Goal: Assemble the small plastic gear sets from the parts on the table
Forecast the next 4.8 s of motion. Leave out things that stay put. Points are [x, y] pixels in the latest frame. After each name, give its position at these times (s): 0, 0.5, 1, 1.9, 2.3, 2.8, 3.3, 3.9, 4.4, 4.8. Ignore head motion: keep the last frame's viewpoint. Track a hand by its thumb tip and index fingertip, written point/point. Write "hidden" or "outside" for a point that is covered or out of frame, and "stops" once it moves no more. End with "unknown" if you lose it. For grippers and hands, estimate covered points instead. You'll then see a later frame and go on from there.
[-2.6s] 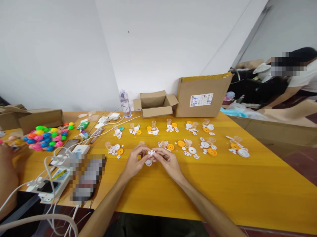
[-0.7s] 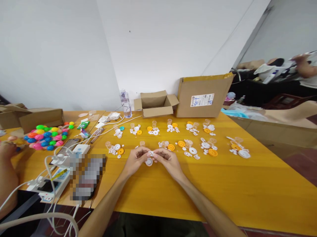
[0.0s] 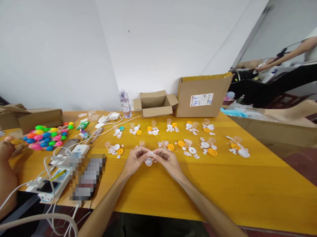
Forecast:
small white gear assembly: [151, 153] [151, 153] [151, 152] [128, 142] [126, 142] [126, 142] [140, 145] [149, 145] stops
small white perforated plate: hidden hidden hidden [135, 149] [134, 149] [132, 148] [148, 148] [153, 147] [153, 149] hidden
left hand: [152, 154]/[151, 155] [152, 154]/[151, 155] [153, 156]/[152, 152] [128, 140]/[129, 142] [126, 139]/[128, 142] [127, 139]/[128, 141] [141, 143]/[141, 142] [150, 144]/[152, 145] [150, 146]/[152, 146] [150, 147]/[151, 147]
right hand: [152, 156]/[152, 155] [152, 156]/[152, 156] [153, 154]/[152, 155] [143, 152]/[139, 150] [137, 148]/[135, 152] [136, 150]/[134, 155] [146, 148]/[145, 148] [151, 149]/[151, 149] stops

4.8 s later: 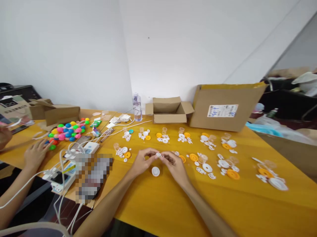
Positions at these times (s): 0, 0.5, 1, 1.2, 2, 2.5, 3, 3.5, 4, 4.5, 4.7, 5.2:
left hand: [159, 156]/[160, 155] [160, 158]/[161, 157] [161, 160]/[161, 157] [160, 159]/[159, 157] [157, 152]/[158, 152] [160, 156]/[162, 154] [160, 157]/[161, 154] [161, 158]/[162, 155] [162, 158]/[163, 156] [162, 160]/[163, 157] [163, 160]/[163, 157] [164, 163]/[164, 156]

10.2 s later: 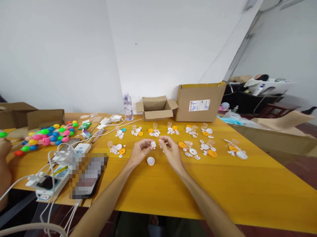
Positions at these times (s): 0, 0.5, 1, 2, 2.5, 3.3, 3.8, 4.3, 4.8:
left hand: [156, 147]/[154, 143] [156, 146]/[154, 144] [152, 147]/[156, 144] [152, 145]/[155, 141] [152, 144]/[155, 140] [154, 145]/[152, 144] [155, 146]/[153, 144] [143, 139]/[145, 139] [153, 145]/[155, 144]
right hand: [159, 138]/[158, 140] [154, 145]/[154, 146] [154, 146]/[154, 147] [154, 146]/[153, 144] [154, 146]/[152, 144] [154, 146]/[152, 146] stops

